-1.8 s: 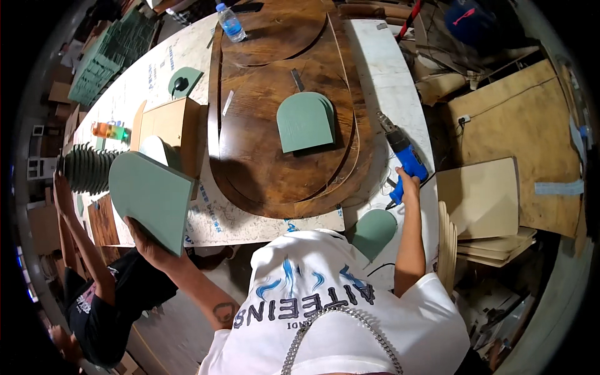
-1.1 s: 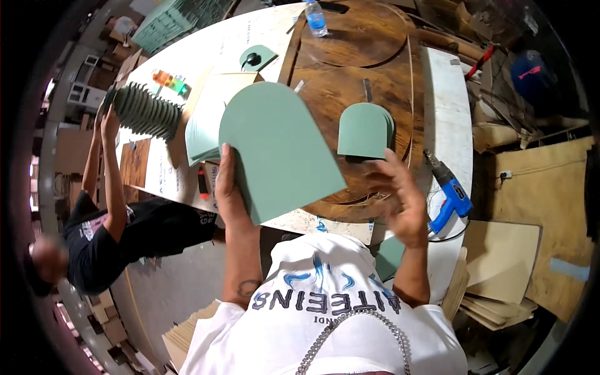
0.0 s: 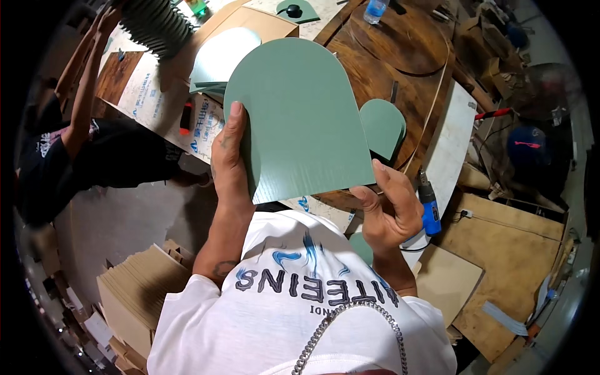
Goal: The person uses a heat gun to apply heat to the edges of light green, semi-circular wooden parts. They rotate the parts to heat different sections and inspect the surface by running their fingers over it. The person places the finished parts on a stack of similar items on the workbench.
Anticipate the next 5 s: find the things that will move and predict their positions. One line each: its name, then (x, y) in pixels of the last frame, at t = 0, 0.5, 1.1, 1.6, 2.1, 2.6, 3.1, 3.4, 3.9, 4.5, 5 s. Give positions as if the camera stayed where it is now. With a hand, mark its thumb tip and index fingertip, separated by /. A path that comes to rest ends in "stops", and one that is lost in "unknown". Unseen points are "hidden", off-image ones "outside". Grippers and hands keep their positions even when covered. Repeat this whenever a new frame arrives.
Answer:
light green arch-shaped wooden panel: (298, 122) (233, 117) (213, 120) (214, 129) (217, 136) (228, 121) (221, 126) (242, 130) (265, 134) (263, 135) (224, 93)
left hand: (232, 107)/(264, 102) (172, 117)/(203, 106) (159, 124)/(176, 103) (160, 122)/(180, 110) (174, 136)/(181, 118) (175, 133)/(176, 110) (183, 134)/(183, 107) (190, 133)/(196, 112) (214, 117)/(237, 126) (220, 116)/(237, 127) (187, 135)/(205, 144)
right hand: (354, 188)/(376, 165) (278, 171)/(286, 155) (247, 179)/(229, 129) (254, 188)/(245, 157) (258, 188)/(251, 181) (296, 190)/(300, 192) (269, 182)/(276, 173) (308, 163)/(310, 165) (328, 164)/(330, 164) (303, 136)/(296, 128) (239, 124)/(256, 90)

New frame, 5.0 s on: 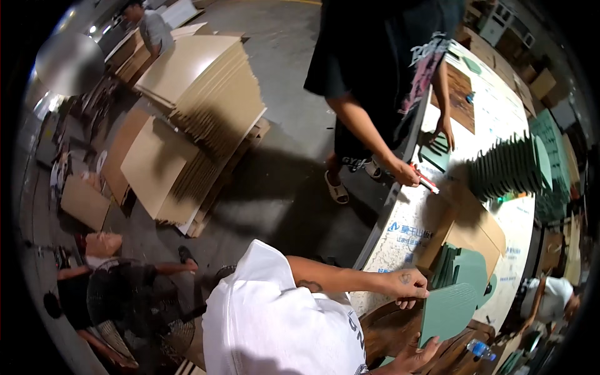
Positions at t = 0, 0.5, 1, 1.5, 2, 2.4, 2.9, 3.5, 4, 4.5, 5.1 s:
light green arch-shaped wooden panel: (448, 312) (453, 314) (482, 310) (480, 333) stops
light green arch-shaped wooden panel: outside outside outside outside outside outside outside (398, 353) (399, 352) (402, 353) (411, 365)
left hand: (431, 295)/(417, 301) (422, 290)/(412, 297) (433, 293)/(420, 297) (426, 285)/(414, 287) (425, 308)/(415, 305) (425, 306)/(416, 305) (408, 350)/(399, 350) (406, 325)/(398, 322) (409, 321)/(399, 319) (409, 323)/(400, 320) (424, 333)/(414, 329)
right hand: (427, 339)/(442, 333) (442, 342)/(442, 335) (459, 330)/(457, 324) outside (391, 355)/outside (389, 354)/outside (380, 370)/(383, 369) outside outside outside outside

